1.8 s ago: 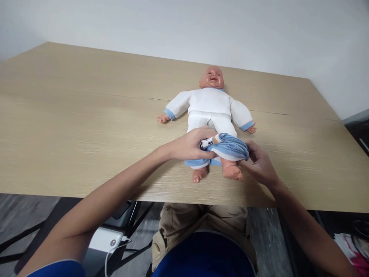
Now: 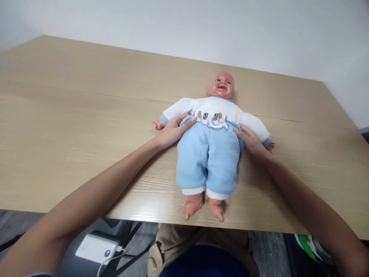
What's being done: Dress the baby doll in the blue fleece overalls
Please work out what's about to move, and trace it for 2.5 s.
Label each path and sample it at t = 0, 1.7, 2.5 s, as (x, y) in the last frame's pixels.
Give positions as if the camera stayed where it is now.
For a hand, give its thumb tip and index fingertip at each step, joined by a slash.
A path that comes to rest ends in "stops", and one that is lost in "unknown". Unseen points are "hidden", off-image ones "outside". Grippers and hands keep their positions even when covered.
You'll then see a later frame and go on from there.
blue fleece overalls: (209, 153) (218, 151) (215, 154)
left hand: (201, 118)/(191, 127) (193, 127)/(198, 127) (193, 150)/(200, 134)
right hand: (233, 128)/(231, 133) (242, 132)/(244, 138) (234, 152)/(230, 139)

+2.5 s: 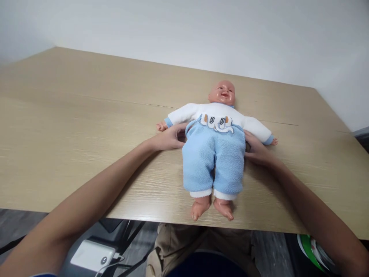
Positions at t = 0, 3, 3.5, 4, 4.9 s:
blue fleece overalls: (214, 155) (218, 148) (216, 156) (213, 154) (216, 151)
left hand: (193, 151)/(200, 135) (194, 127)/(192, 127) (199, 128)/(192, 130) (199, 124)/(192, 128) (198, 122)/(199, 126)
right hand: (233, 153)/(229, 140) (240, 139)/(243, 141) (246, 137)/(249, 138) (239, 133)/(239, 135) (243, 126)/(239, 124)

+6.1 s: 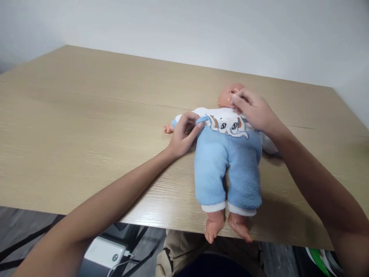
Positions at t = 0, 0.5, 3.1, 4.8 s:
blue fleece overalls: (228, 160) (227, 161) (225, 152) (224, 155)
right hand: (228, 95)/(232, 105) (185, 107)/(191, 102) (227, 108)/(230, 109) (248, 129)/(256, 117)

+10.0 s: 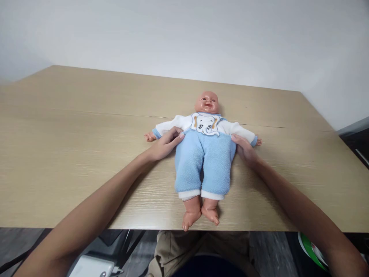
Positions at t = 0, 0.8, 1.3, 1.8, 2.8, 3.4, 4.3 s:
left hand: (186, 135)/(181, 139) (188, 138)/(182, 143) (191, 137)/(185, 140) (192, 141)/(180, 141) (193, 142)/(183, 137) (187, 124)/(180, 125) (232, 127)/(232, 119)
right hand: (229, 136)/(232, 144) (228, 140)/(229, 138) (225, 142)/(230, 138) (225, 144)/(229, 138) (225, 144)/(231, 137) (241, 141)/(245, 129) (235, 143)/(233, 132)

